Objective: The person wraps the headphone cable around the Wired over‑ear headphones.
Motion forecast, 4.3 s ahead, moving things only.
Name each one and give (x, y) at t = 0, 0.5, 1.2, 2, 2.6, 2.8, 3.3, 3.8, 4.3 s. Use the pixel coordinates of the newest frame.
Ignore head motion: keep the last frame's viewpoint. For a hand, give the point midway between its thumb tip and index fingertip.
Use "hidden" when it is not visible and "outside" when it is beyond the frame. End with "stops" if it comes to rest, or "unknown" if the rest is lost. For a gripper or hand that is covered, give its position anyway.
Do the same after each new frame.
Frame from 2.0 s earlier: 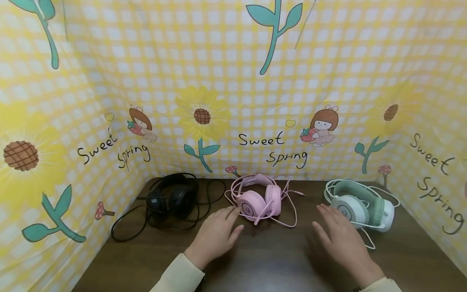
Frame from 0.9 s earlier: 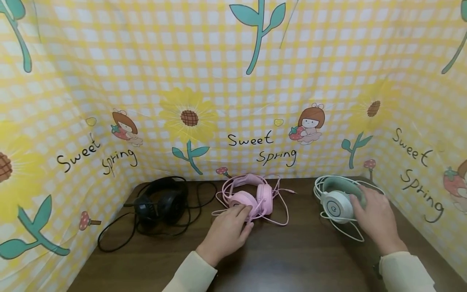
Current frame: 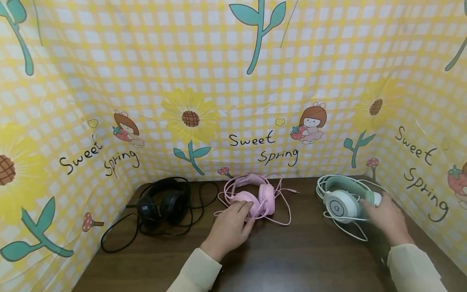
mint green and white wired headphones: (350, 200) (351, 200) (336, 201) (303, 204) (281, 211) (274, 215) (261, 223) (250, 232) (247, 219)
left hand: (246, 209) (251, 205) (254, 205) (250, 198) (240, 194) (234, 193) (221, 192) (222, 198) (218, 189)
right hand: (364, 194) (369, 196) (355, 193) (326, 191) (303, 197) (298, 199) (283, 203) (271, 206) (268, 196)

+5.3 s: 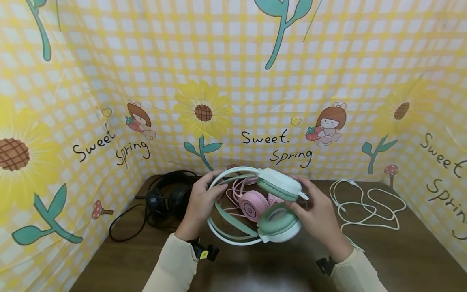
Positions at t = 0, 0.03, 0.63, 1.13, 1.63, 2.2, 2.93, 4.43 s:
mint green and white wired headphones: (258, 205) (257, 205) (242, 195) (228, 190) (238, 196) (246, 202) (255, 215) (260, 237)
left hand: (219, 176) (219, 176) (201, 169) (188, 166) (207, 171) (219, 177) (233, 188) (245, 204)
right hand: (280, 188) (280, 188) (282, 195) (281, 198) (269, 209) (268, 213) (267, 220) (274, 224)

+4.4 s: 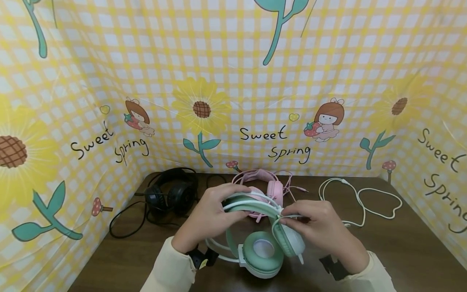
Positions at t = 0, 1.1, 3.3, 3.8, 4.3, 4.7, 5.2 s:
mint green and white wired headphones: (258, 232) (263, 243) (280, 233) (278, 214) (266, 197) (257, 189) (249, 185)
left hand: (243, 200) (236, 206) (232, 188) (224, 180) (211, 172) (205, 170) (197, 168)
right hand: (272, 219) (286, 225) unknown

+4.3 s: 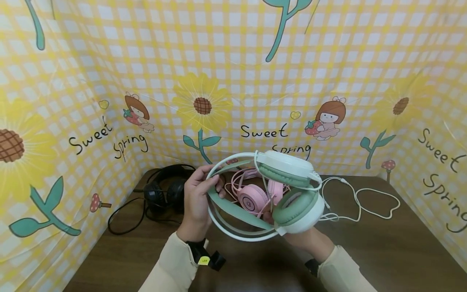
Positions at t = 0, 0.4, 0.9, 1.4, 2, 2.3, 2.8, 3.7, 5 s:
mint green and white wired headphones: (268, 195) (258, 187) (250, 183) (239, 179) (236, 179) (229, 176) (237, 183) (251, 197) (264, 234)
left hand: (212, 170) (206, 167) (199, 165) (192, 163) (191, 163) (192, 163) (201, 166) (219, 177) (248, 207)
right hand: (258, 219) (258, 219) (255, 221) (257, 225) (261, 222) (264, 221) (267, 226) (271, 232) (296, 240)

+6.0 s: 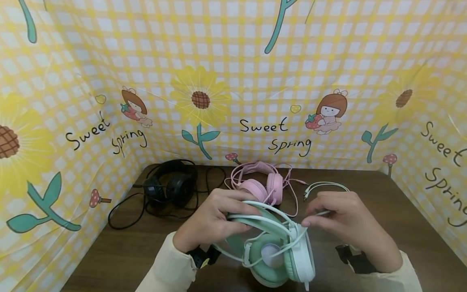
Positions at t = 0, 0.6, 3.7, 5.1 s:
mint green and white wired headphones: (267, 243) (272, 251) (264, 186) (237, 171)
left hand: (250, 221) (244, 226) (206, 166) (187, 158)

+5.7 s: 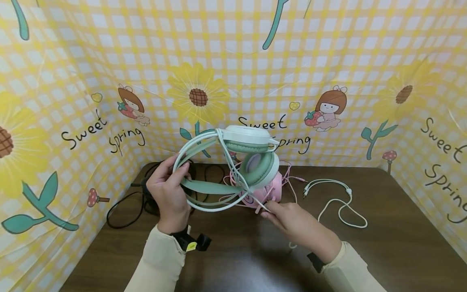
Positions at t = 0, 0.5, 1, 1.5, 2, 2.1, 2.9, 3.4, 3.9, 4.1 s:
mint green and white wired headphones: (228, 168) (226, 167) (227, 169) (228, 169) (232, 174) (235, 176) (249, 193) (254, 204) (253, 217) (255, 222)
left hand: (179, 156) (181, 158) (183, 159) (185, 158) (195, 162) (198, 163) (219, 175) (231, 183) (237, 192) (240, 196)
right hand: (258, 216) (256, 216) (260, 221) (263, 225) (271, 224) (273, 225) (277, 223) (279, 226) stops

